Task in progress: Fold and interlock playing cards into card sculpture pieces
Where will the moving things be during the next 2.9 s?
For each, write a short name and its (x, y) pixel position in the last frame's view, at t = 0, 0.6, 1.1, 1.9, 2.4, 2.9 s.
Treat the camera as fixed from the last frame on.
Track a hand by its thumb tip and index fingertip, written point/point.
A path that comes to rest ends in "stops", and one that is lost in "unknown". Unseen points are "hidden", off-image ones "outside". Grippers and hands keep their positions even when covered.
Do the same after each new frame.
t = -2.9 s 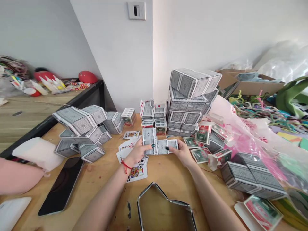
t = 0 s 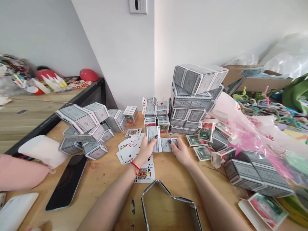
left hand: (157, 137)/(155, 131) (162, 143)/(157, 134) (162, 145)/(158, 135) (161, 144)/(157, 135) stops

